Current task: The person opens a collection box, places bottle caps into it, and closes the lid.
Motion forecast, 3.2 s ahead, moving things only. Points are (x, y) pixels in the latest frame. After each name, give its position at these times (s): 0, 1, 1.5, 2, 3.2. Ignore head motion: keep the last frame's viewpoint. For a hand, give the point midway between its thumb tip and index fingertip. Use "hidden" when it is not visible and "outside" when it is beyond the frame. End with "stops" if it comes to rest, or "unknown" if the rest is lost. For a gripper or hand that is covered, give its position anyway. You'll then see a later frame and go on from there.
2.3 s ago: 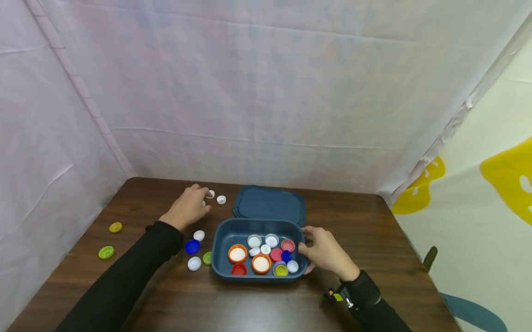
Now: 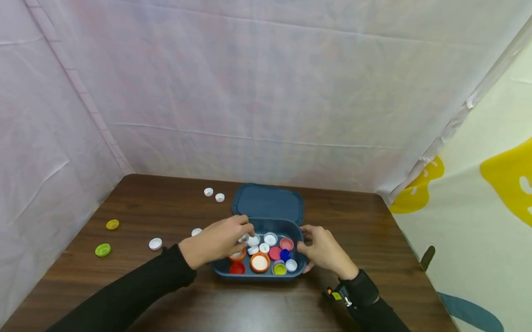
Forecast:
small white bottle cap: (243, 238) (249, 249) stops
small white bottle cap: (209, 192) (210, 192) (211, 192) (211, 197) (222, 205)
left hand: (248, 242) (223, 200) (213, 193) (211, 199) (226, 207)

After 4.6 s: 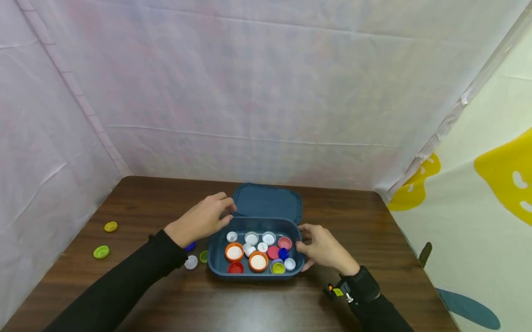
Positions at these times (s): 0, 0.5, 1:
left hand: (232, 217) (222, 206) (222, 206)

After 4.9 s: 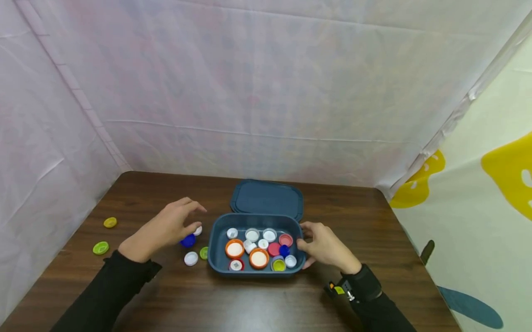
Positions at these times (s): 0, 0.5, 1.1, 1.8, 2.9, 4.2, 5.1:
white bottle cap: (198, 231) (198, 231) (198, 229) (202, 222) (224, 266) stops
left hand: (203, 220) (201, 228) (203, 232) (207, 224) (234, 252) (175, 233) (160, 240)

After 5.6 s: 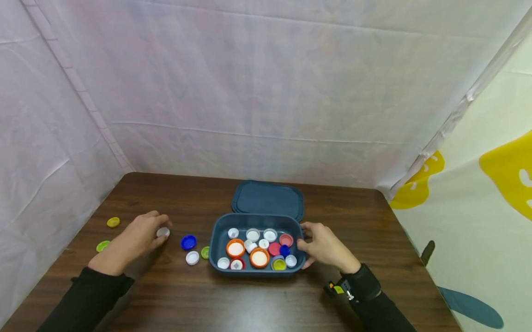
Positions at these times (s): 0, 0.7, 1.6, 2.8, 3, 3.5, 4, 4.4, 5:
white bottle cap: (163, 232) (209, 227) (246, 257) stops
blue bottle cap: (189, 243) (189, 243) (189, 243) (189, 243) (189, 243) (189, 242) (186, 241) (195, 229) (231, 240)
left hand: (168, 233) (214, 231) (244, 252) (194, 238) (190, 242) (193, 244) (192, 244) (200, 233) (235, 244)

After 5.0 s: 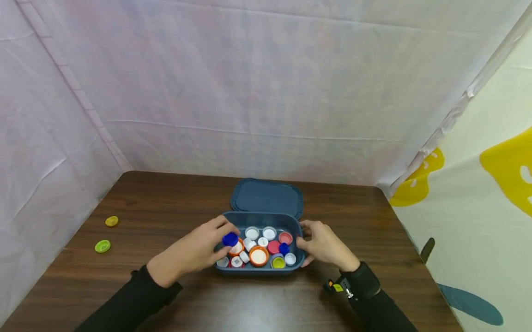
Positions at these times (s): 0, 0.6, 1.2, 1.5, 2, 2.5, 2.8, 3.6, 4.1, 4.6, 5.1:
blue bottle cap: (230, 239) (259, 256) stops
white bottle cap: (191, 256) (191, 256) (191, 256) (191, 256) (191, 256) (192, 255) (192, 253) (193, 238) (215, 231) (224, 240) (224, 236)
left hand: (234, 242) (252, 252) (233, 239) (220, 232) (204, 240) (200, 252) (198, 255) (198, 239) (219, 232) (228, 240) (227, 240)

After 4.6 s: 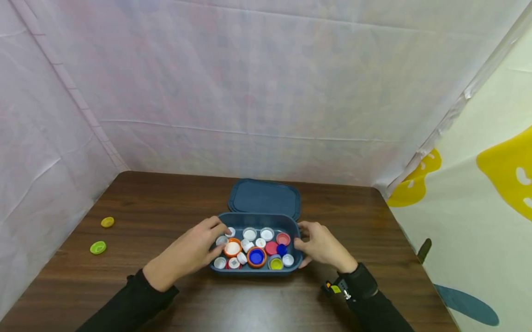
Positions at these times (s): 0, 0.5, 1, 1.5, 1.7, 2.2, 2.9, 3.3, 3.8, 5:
green bottle cap: (202, 252) (202, 252) (202, 252) (202, 252) (202, 252) (201, 251) (197, 232) (214, 232) (217, 248) (217, 251)
left hand: (226, 241) (225, 241) (210, 231) (205, 244) (207, 249) (206, 250) (201, 233) (219, 235) (226, 246) (176, 219)

